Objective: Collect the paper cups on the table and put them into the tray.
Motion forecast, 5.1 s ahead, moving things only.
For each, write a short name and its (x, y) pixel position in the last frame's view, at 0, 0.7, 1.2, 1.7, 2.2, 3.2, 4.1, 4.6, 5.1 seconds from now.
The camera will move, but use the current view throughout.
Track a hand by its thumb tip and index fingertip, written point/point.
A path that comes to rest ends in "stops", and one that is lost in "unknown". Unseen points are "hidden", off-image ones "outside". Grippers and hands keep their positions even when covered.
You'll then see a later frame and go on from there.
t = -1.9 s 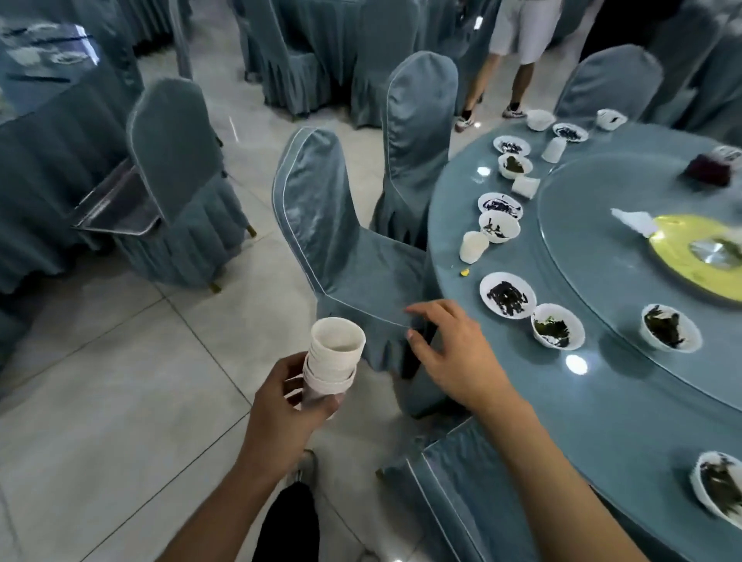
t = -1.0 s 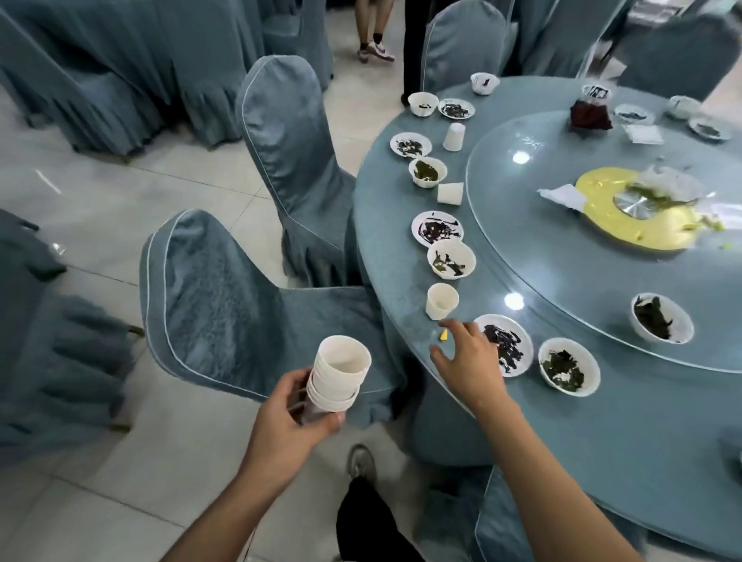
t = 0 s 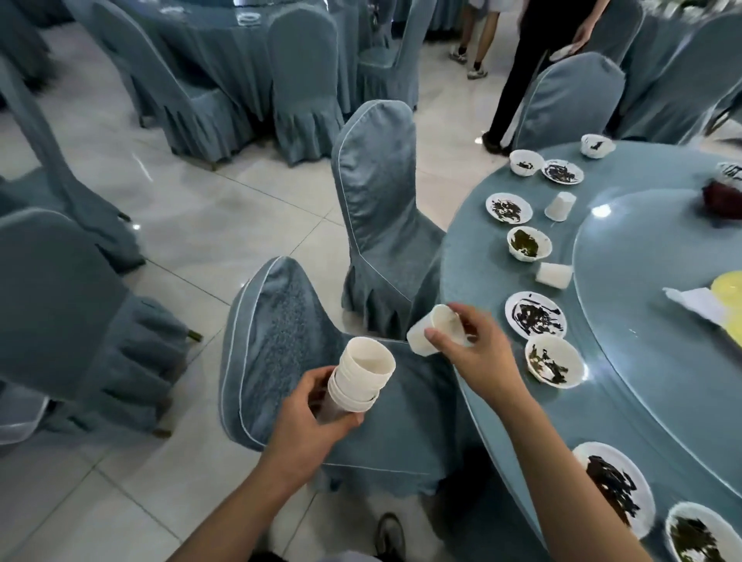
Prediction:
stack of white paper cups: (357, 378) (124, 350) (158, 264) (245, 190) (316, 143) (438, 154) (474, 159) (471, 144) (493, 144)
white paper cup: (435, 331) (122, 315) hidden hidden hidden hidden hidden hidden hidden
white paper cup: (554, 275) (554, 275) (554, 275) (554, 275) (554, 275) (554, 275) (544, 231) (501, 124) (512, 130)
left hand: (360, 422)/(342, 376) (123, 386)/(113, 343) (154, 291)/(149, 259) (233, 215)/(235, 187) (298, 162)/(310, 139) (415, 163)/(435, 149) (453, 164)/(472, 154) (454, 151)/(470, 140) (477, 152)/(491, 141)
right hand: (426, 332)/(443, 309) (102, 322)/(119, 291) (144, 225)/(155, 204) (283, 195)/(295, 187) (346, 179)/(365, 172) (498, 226)/(518, 232) (541, 225)/(541, 225) (505, 118)/(508, 114) (512, 124)/(514, 124)

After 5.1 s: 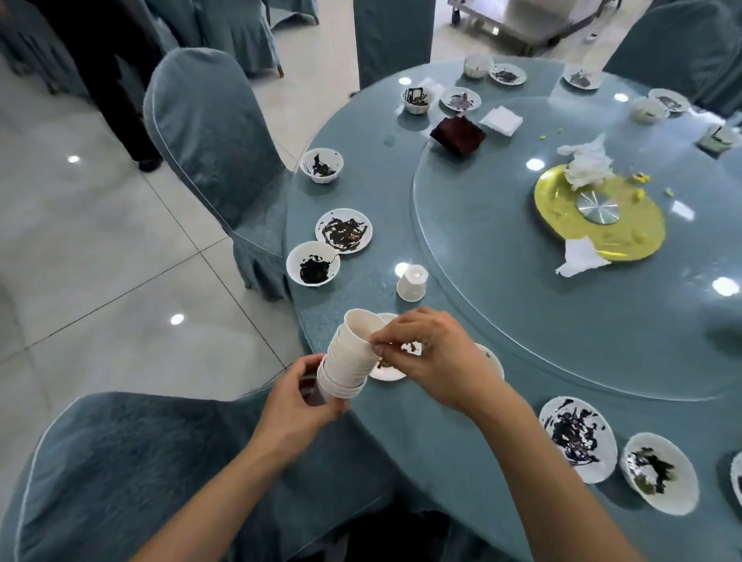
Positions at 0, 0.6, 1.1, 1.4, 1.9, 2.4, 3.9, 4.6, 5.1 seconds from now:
stack of white paper cups: (344, 365) (331, 347) (287, 384) (219, 438) outside outside outside (63, 6) outside
white paper cup: (413, 283) (406, 283) (381, 284) (297, 312) outside outside hidden hidden hidden
left hand: (349, 405)/(335, 363) (338, 396)/(316, 356) (300, 436)/(272, 396) (245, 489)/(210, 446) outside outside outside (71, 41)/(69, 23) outside
right hand: (375, 349)/(368, 341) (398, 278)/(413, 256) (378, 298)/(398, 274) (290, 351)/(298, 301) outside outside (36, 157)/(49, 134) (138, 49)/(150, 34) outside

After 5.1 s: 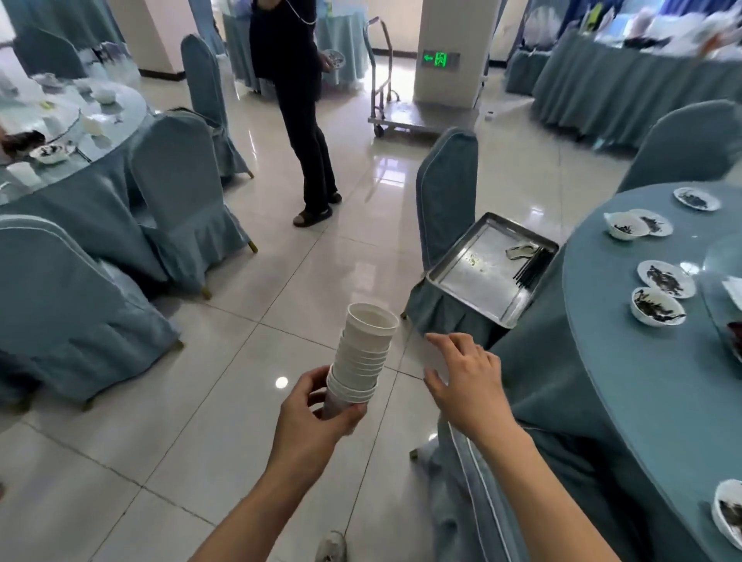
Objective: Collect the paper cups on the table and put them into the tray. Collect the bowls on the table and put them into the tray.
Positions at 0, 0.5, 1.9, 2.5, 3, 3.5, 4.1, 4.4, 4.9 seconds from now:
stack of white paper cups: (359, 359) (390, 258) (497, 201) (504, 235) (515, 234) (509, 234) stops
left hand: (363, 408)/(337, 367) (386, 285)/(375, 260) (491, 203)/(488, 194) (496, 237)/(496, 227) (502, 229)/(508, 222) (512, 221)/(516, 216) (544, 186)/(554, 183) (562, 201)/(576, 199) (605, 266)/(619, 267)
right hand: (428, 365)/(431, 334) (447, 283)/(456, 265) (522, 207)/(529, 203) (521, 242)/(526, 240) (523, 242)/(528, 240) (525, 226)/(532, 223) (559, 209)/(574, 206) (584, 226)/(605, 226) (637, 299)/(658, 303)

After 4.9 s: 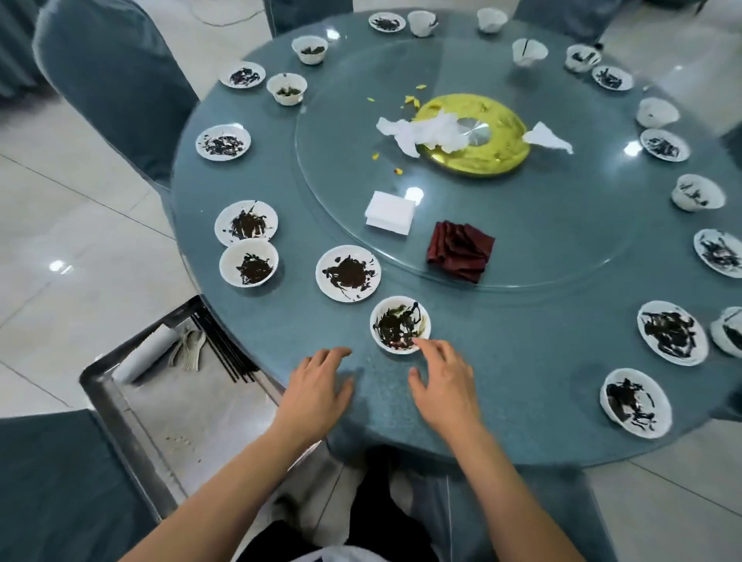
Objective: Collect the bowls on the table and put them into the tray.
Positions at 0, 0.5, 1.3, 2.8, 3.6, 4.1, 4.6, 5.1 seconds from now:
white bowl with dark and green scraps: (400, 324) (400, 324) (413, 336) (291, 330) (163, 335) (110, 437) outside outside
white bowl with dark scraps: (635, 402) (635, 402) (634, 396) (294, 329) (163, 334) hidden hidden hidden
white bowl with dark leftovers: (249, 263) (249, 263) (249, 263) (249, 263) (228, 258) (133, 413) outside outside
left hand: (349, 382)/(348, 354) (385, 347)/(372, 336) (390, 349)/(386, 336) (277, 349)/(271, 329) (149, 365)/(135, 340) (101, 469)/(72, 443) outside outside
right hand: (413, 371)/(417, 342) (502, 392)/(508, 368) (621, 427)/(622, 424) (321, 316)/(317, 315) (253, 263)/(251, 256) (154, 375)/(133, 378) outside outside

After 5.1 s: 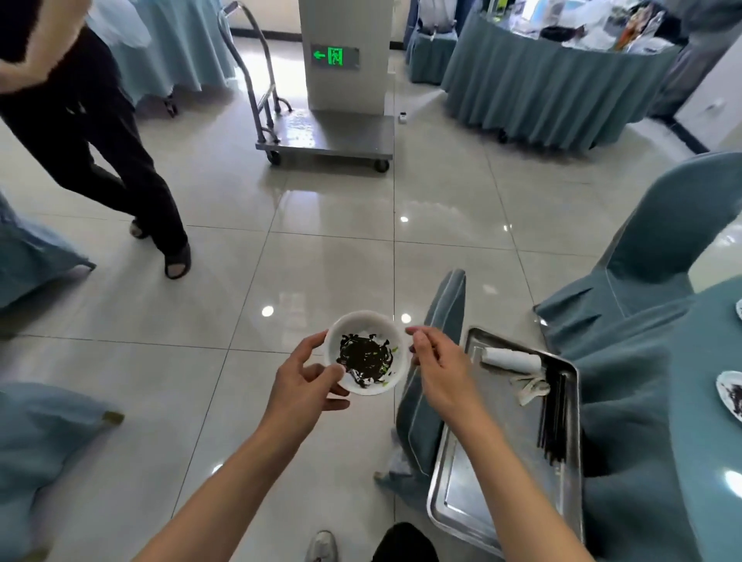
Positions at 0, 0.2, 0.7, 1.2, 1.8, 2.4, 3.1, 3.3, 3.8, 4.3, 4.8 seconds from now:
white bowl with dark and green scraps: (365, 355) (336, 315) (377, 213) (443, 153) (530, 155) (641, 168) outside outside outside outside outside
white bowl with dark leftovers: (365, 352) (337, 314) (378, 215) (444, 157) (531, 159) (640, 172) outside outside outside outside hidden
left hand: (338, 369)/(333, 335) (310, 328)/(306, 299) (355, 217)/(359, 197) (423, 152)/(434, 140) (514, 149)/(530, 142) (624, 161)/(641, 158) outside outside outside outside outside
right hand: (414, 334)/(403, 332) (392, 311)/(392, 295) (419, 231)/(425, 216) (468, 182)/(482, 173) (544, 195)/(561, 190) (643, 211)/(663, 210) outside outside outside outside outside

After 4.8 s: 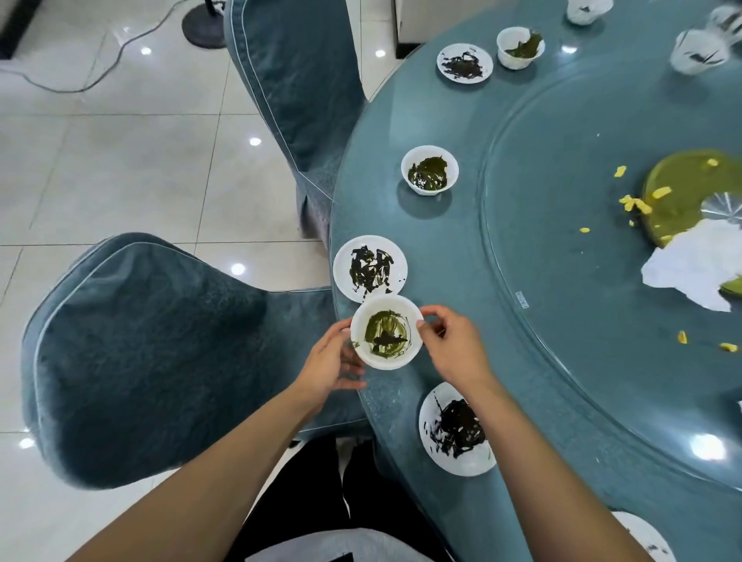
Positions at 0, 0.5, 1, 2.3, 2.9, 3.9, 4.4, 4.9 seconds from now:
white bowl with dark and green scraps: (385, 335) (354, 337) (126, 353) outside (126, 42) (363, 84) (405, 81) (423, 58)
white bowl with green sauce streaks: (387, 330) (356, 335) (157, 342) outside (162, 70) (369, 103) (407, 99) (424, 76)
white bowl with green leftovers: (429, 170) (429, 170) (429, 170) (429, 170) (429, 170) (429, 170) (425, 166) (451, 53)
left hand: (352, 330)/(362, 323) (332, 351)/(325, 325) (93, 380)/(75, 349) outside (100, 44)/(111, 23) (346, 74)/(360, 68) (385, 76)/(397, 67) (411, 50)/(418, 47)
right hand: (418, 321)/(415, 312) (410, 319)/(411, 300) (225, 323)/(223, 294) (55, 177)/(61, 149) (200, 99)/(220, 83) (396, 153)/(419, 155) (426, 185)/(436, 190) (463, 71)/(469, 59)

